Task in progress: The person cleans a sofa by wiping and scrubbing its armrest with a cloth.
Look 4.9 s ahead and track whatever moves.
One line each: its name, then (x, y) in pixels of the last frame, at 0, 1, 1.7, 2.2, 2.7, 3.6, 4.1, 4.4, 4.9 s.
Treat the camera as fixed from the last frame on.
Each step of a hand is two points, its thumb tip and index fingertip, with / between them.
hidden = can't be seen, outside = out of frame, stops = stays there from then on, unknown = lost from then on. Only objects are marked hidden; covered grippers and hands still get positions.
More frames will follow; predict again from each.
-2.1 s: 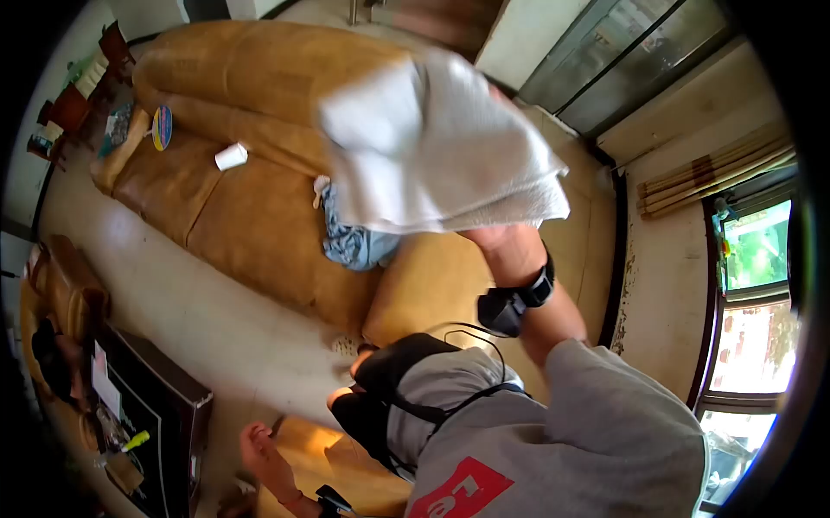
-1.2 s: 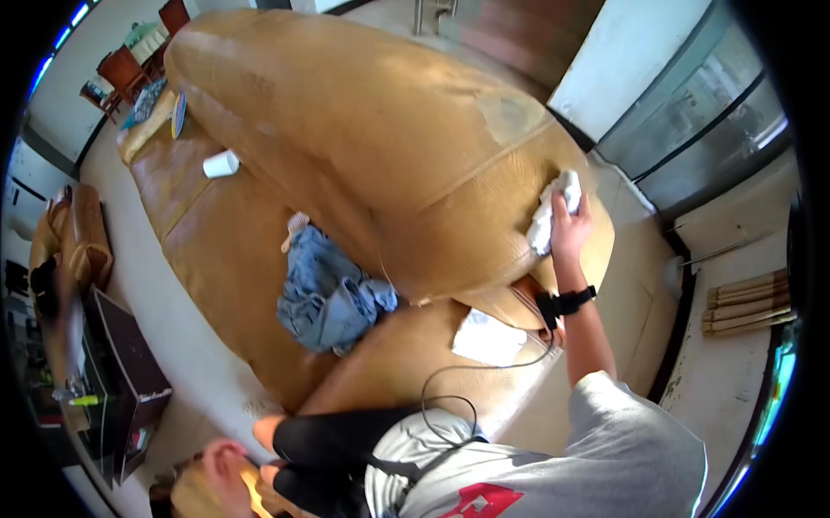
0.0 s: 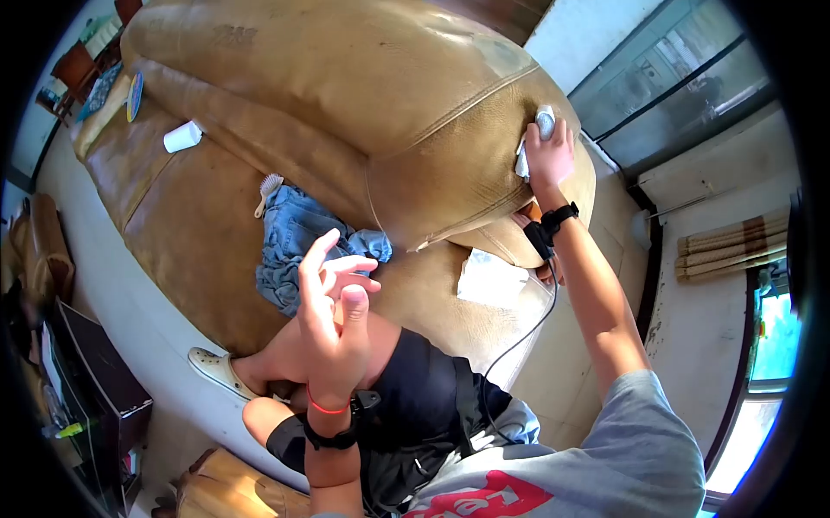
white cleaning cloth: (533, 140) (531, 149) (538, 227) (509, 275) (448, 281) (396, 249) (490, 251) (472, 261) (489, 283)
left hand: (361, 282)/(331, 232) (536, 203)/(528, 157) (450, 283)/(445, 256) (451, 289)/(418, 243) (377, 283)/(376, 281) (412, 304)/(393, 272) (414, 290)/(433, 263) (409, 303)/(431, 275) (402, 298)/(417, 288)
right hand: (532, 125)/(548, 127) (529, 135)/(542, 127) (551, 201)/(537, 191) (549, 229)/(511, 222) (494, 249)/(479, 249) (433, 301)/(436, 267) (528, 236)/(536, 220) (521, 250)/(530, 239) (531, 262)/(539, 250)

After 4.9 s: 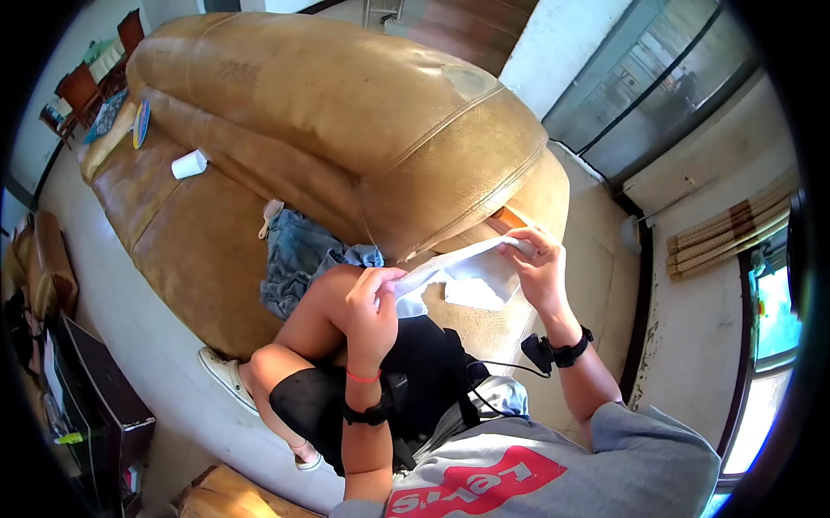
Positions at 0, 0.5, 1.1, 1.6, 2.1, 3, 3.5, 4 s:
white cleaning cloth: (460, 268) (480, 268) (507, 260) (506, 251) (483, 259) (498, 196) (468, 161) (470, 174)
left hand: (387, 284)/(399, 275) (411, 284)/(419, 277) (434, 280)/(436, 274) (437, 276)/(440, 270) (440, 270)/(442, 263) (502, 201)/(489, 169) (492, 159)/(477, 126) (491, 178)/(475, 149)
right hand: (496, 250)/(503, 239) (523, 243)/(523, 235) (546, 238)/(548, 236) (544, 230)/(541, 228) (545, 228)/(540, 226) (548, 227)/(570, 194) (501, 150)/(520, 133) (494, 174)/(507, 141)

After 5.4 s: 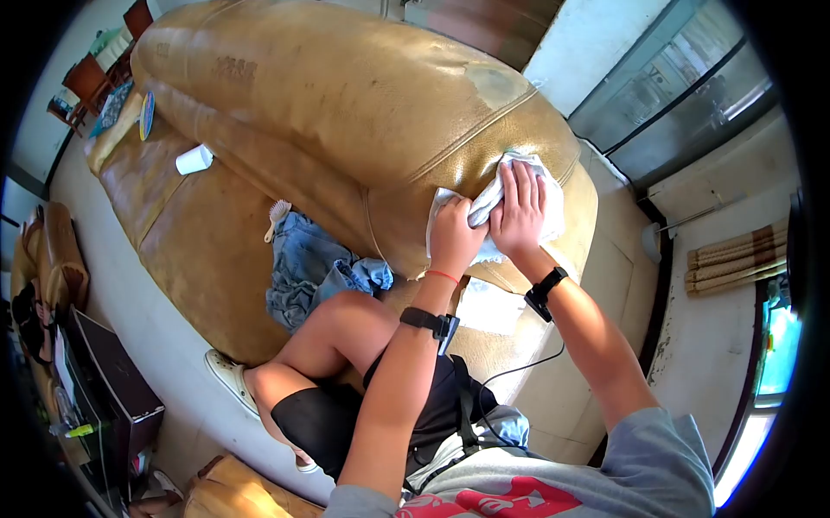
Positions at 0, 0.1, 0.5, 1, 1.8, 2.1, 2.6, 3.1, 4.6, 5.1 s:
white cleaning cloth: (493, 207) (491, 206) (485, 212) (484, 217) (487, 215) (485, 215) (486, 221) stops
left hand: (484, 219)/(472, 212) (483, 219)/(471, 213) (478, 229)/(463, 227) (472, 236)/(459, 233) (472, 237)/(458, 232) (472, 237)/(457, 232) (471, 240)/(456, 236) (472, 240)/(456, 235) (469, 242)/(455, 238) (467, 245)/(453, 238)
right hand: (500, 202)/(506, 165) (500, 202)/(506, 164) (492, 211)/(498, 171) (485, 216)/(490, 178) (485, 217)/(487, 180) (483, 218)/(486, 180) (479, 221)/(484, 193) stops

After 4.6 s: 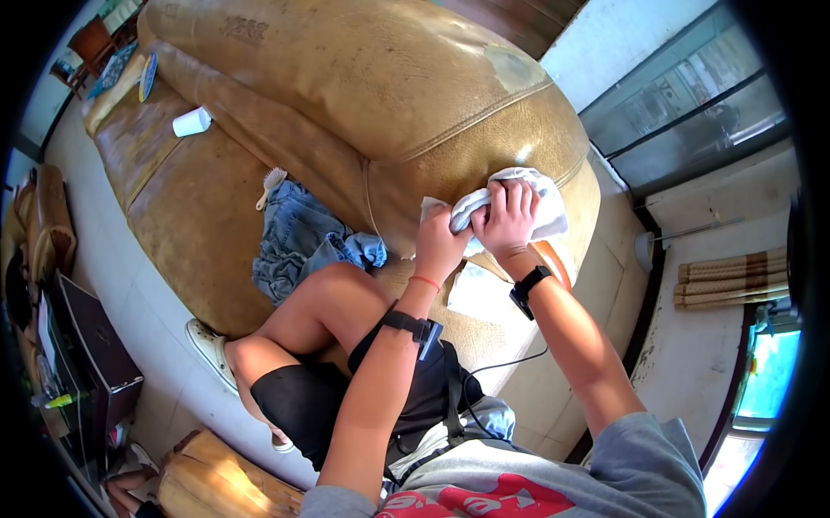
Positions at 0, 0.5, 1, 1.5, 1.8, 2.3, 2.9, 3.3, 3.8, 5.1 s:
white cleaning cloth: (490, 207) (488, 208) (487, 206) (480, 212) (482, 232) (490, 250) (538, 230) (532, 221) (524, 231) (518, 226)
left hand: (471, 224)/(457, 219) (469, 227)/(455, 219) (466, 233)/(453, 227) (466, 232)/(447, 229) (469, 248)/(454, 237) (503, 272)/(493, 245) (548, 234)/(542, 221) (533, 224)/(529, 218) (526, 226)/(525, 220) (512, 235)/(509, 231)
right hand: (481, 206)/(491, 181) (479, 207)/(490, 182) (476, 210)/(487, 183) (478, 212)/(485, 187) (510, 232)/(511, 208) (544, 231)/(546, 226) (602, 200)/(607, 202) (566, 183)/(570, 168) (558, 213)/(555, 198) (541, 203)/(540, 188)

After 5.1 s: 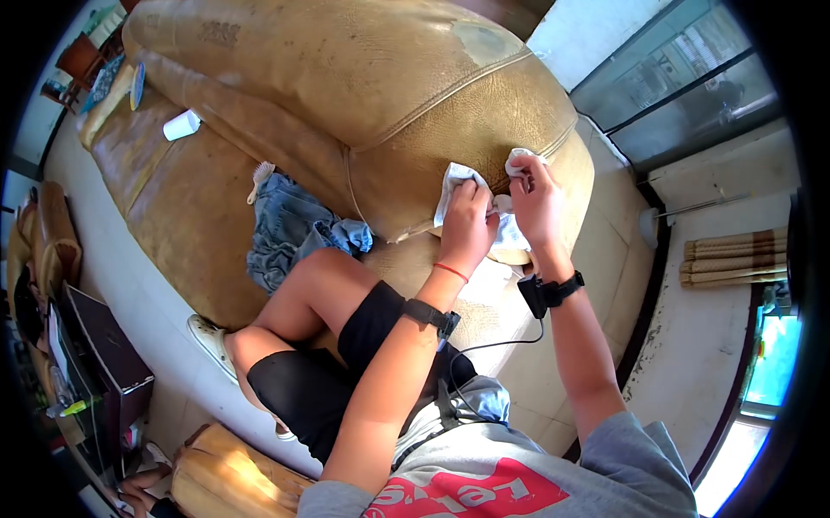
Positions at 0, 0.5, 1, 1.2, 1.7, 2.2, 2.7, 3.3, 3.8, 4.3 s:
white cleaning cloth: (495, 203) (494, 202) (492, 202) (492, 201) (489, 204) (481, 206) (478, 222) (478, 200) (486, 203) (481, 207)
left hand: (491, 213)/(486, 209) (490, 215)/(487, 203) (492, 214)/(486, 208) (491, 212)/(486, 207) (484, 221)/(482, 207) (480, 222)/(475, 217) (470, 227)/(464, 224) (474, 194)/(460, 195) stops
right hand: (519, 178)/(516, 162) (517, 181)/(512, 168) (516, 180)/(512, 167) (515, 180)/(511, 166) (509, 187)/(504, 173) (496, 187)/(491, 175) (499, 197)/(497, 188) (498, 168)/(491, 158) (511, 167)/(510, 152) (489, 194)/(482, 182)

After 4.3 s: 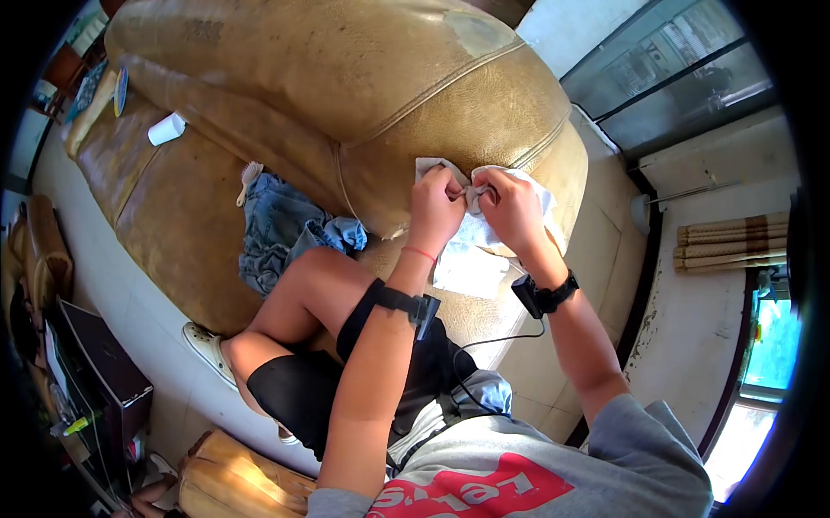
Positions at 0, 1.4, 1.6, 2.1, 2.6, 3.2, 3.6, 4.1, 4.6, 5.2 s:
white cleaning cloth: (479, 202) (477, 200) (471, 210) (476, 208) (480, 222) (467, 201) (464, 204) (447, 204) (501, 156) (483, 145)
left hand: (465, 191)/(454, 191) (464, 190)/(454, 190) (462, 192)/(454, 191) (463, 194)/(453, 195) (465, 219)/(452, 217) (462, 215)/(457, 215) (460, 218)/(454, 218) (444, 215)/(433, 214) (488, 142)/(473, 141) (473, 135)/(462, 134)
right hand: (486, 188)/(480, 177) (493, 183)/(485, 167) (491, 205)/(483, 191) (509, 195)/(506, 178) (522, 214)/(529, 198) (484, 204)/(484, 179) (490, 210)/(489, 184) (461, 207)/(469, 178) (523, 108)/(553, 74) (476, 85)/(477, 63)

